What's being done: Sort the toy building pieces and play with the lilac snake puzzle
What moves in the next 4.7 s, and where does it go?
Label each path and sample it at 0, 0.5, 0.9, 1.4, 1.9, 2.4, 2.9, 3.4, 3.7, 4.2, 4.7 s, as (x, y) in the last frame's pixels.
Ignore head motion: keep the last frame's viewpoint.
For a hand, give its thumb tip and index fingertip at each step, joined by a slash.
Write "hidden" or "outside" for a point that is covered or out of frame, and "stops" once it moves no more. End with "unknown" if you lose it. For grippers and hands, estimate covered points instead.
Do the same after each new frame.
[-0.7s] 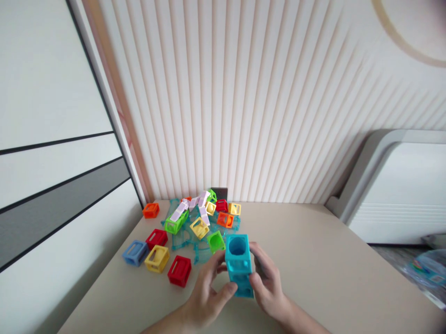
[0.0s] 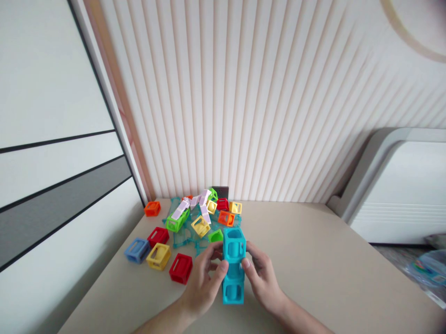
teal three-cube block tower: (234, 266) (224, 256) (231, 239) (237, 237) (236, 241) (235, 247) (236, 268) (223, 240) (222, 239) (227, 242) (239, 237)
left hand: (226, 260)/(229, 248) (214, 245)/(220, 238) (220, 254)/(217, 226) (222, 257)/(226, 239) (222, 258)/(223, 237) (225, 260)/(221, 238) (220, 263)/(217, 246) (220, 254)/(214, 238) (219, 250)/(216, 237) (226, 257)/(216, 242) (225, 262)/(223, 237)
right hand: (243, 260)/(232, 248) (241, 262)/(235, 236) (240, 253)/(233, 234) (243, 251)/(231, 245) (241, 258)/(231, 245) (238, 263)/(237, 237) (239, 269)/(238, 243) (237, 268)/(231, 245) (238, 266)/(231, 246) (233, 262)/(226, 250) (242, 250)/(230, 246)

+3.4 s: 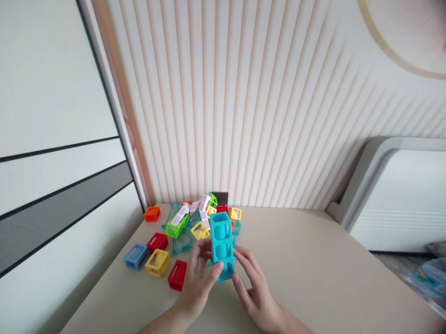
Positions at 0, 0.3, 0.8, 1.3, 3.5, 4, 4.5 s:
teal three-cube block tower: (222, 246) (221, 245) (226, 247) (238, 243) (316, 201) stops
left hand: (219, 260)/(213, 244) (218, 256)/(215, 243) (225, 263)/(215, 248) (224, 269)/(222, 243) unknown
right hand: (236, 275)/(230, 251) (237, 273)/(230, 252) (232, 268)/(225, 256) (240, 256)/(229, 252) (310, 214)/(312, 213) (258, 240)/(252, 238) (256, 240)/(252, 241)

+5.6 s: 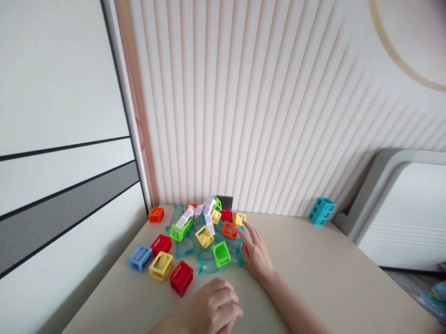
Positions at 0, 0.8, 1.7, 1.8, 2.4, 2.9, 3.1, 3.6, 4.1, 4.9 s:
orange cube block: (230, 229) (233, 232) (246, 227) (249, 225) (251, 226) (250, 228) (253, 231) (249, 255) (249, 259) (251, 266)
orange cube block: (156, 214) (156, 214) (156, 214) (156, 214) (159, 211) (172, 203) (208, 223) (233, 266) (235, 269) (234, 277)
left hand: (230, 312)/(242, 316) (232, 314)/(241, 320) (239, 323)/(244, 330) (237, 324)/(247, 331) (163, 212)/(161, 206) (176, 207)/(167, 193) (210, 232)/(203, 215) (227, 275)/(230, 251) (225, 275)/(235, 258) (227, 264)/(237, 260)
right hand: (246, 242)/(234, 227) (244, 239)/(233, 230) (249, 234)/(247, 234) (251, 232)/(249, 233) (252, 233)/(251, 233) (250, 236)/(249, 235) (254, 238)/(251, 237) (256, 262)/(251, 259) (256, 266)/(249, 259) (262, 280)/(250, 263)

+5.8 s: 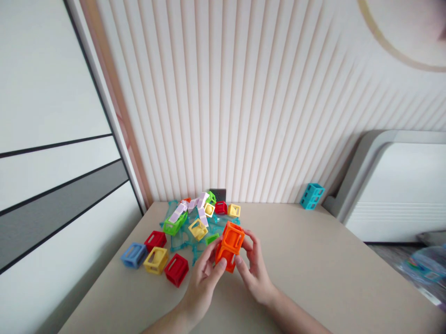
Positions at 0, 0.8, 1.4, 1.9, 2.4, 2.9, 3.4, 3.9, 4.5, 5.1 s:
orange cube block: (233, 238) (234, 238) (240, 247) (238, 247) (233, 251) (229, 252) (230, 250) (255, 220) (243, 230) (238, 237)
orange cube block: (226, 258) (228, 260) (235, 267) (234, 267) (230, 273) (227, 275) (229, 272) (247, 235) (235, 251) (232, 258)
orange cube block: (186, 200) (186, 200) (186, 200) (186, 200) (185, 200) (185, 195) (184, 180) (223, 250) (229, 270) (228, 276)
left hand: (224, 257)/(222, 237) (225, 259)/(225, 240) (178, 188)/(178, 189) (186, 205)/(187, 201) (187, 206)/(185, 204) (186, 201)/(186, 199) (184, 185)/(185, 174) (220, 250)/(218, 231) (226, 266)/(224, 242) (229, 271)/(226, 251)
right hand: (240, 256)/(243, 231) (240, 258)/(244, 232) (247, 268)/(252, 242) (246, 268)/(250, 243) (242, 273)/(245, 246) (239, 275)/(241, 249) (239, 273)/(241, 246) (260, 231)/(261, 221) (250, 245)/(250, 224) (246, 256)/(236, 237)

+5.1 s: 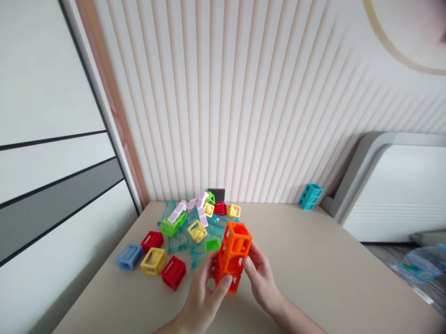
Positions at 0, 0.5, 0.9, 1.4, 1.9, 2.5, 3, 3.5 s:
orange cube block: (238, 239) (242, 271) (250, 261) (241, 237) (244, 238) (245, 232) (261, 218) (271, 231)
orange cube block: (232, 262) (229, 266) (234, 266) (229, 255) (229, 251) (235, 255) (257, 247) (258, 248)
orange cube block: (227, 279) (221, 263) (222, 270) (216, 273) (215, 264) (227, 271) (250, 272) (242, 257)
left hand: (228, 274)/(225, 253) (226, 277)/(227, 250) (226, 286)/(224, 253) (219, 263)/(220, 247) (224, 267)/(217, 241) (231, 258)/(231, 245) (251, 247)/(254, 234) (256, 259)/(245, 235)
right hand: (246, 260)/(236, 240) (241, 283)/(238, 246) (250, 279)/(243, 246) (243, 251)/(233, 243) (243, 251)/(237, 239) (246, 242)/(236, 233) (264, 224)/(247, 219) (255, 262)/(259, 229)

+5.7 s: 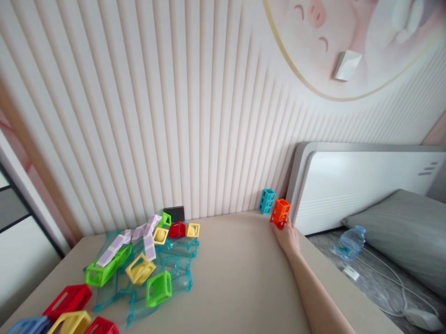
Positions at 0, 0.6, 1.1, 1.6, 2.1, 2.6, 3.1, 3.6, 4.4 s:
orange cube block: (282, 207) (280, 207) (280, 207) (272, 210) stops
orange cube block: (280, 214) (278, 215) (278, 214) (270, 218) stops
orange cube block: (278, 222) (276, 221) (276, 221) (267, 225) stops
green cube block: (159, 289) (159, 289) (159, 289) (159, 289) (156, 290) (163, 286) (166, 284) (176, 282) (148, 324)
right hand: (274, 223)/(283, 220) (273, 224)/(280, 225) (272, 224)/(282, 225) (213, 254)/(212, 241) (167, 304)/(161, 285) (175, 298)/(165, 290) (179, 295)/(171, 288) (189, 274)/(183, 270) outside

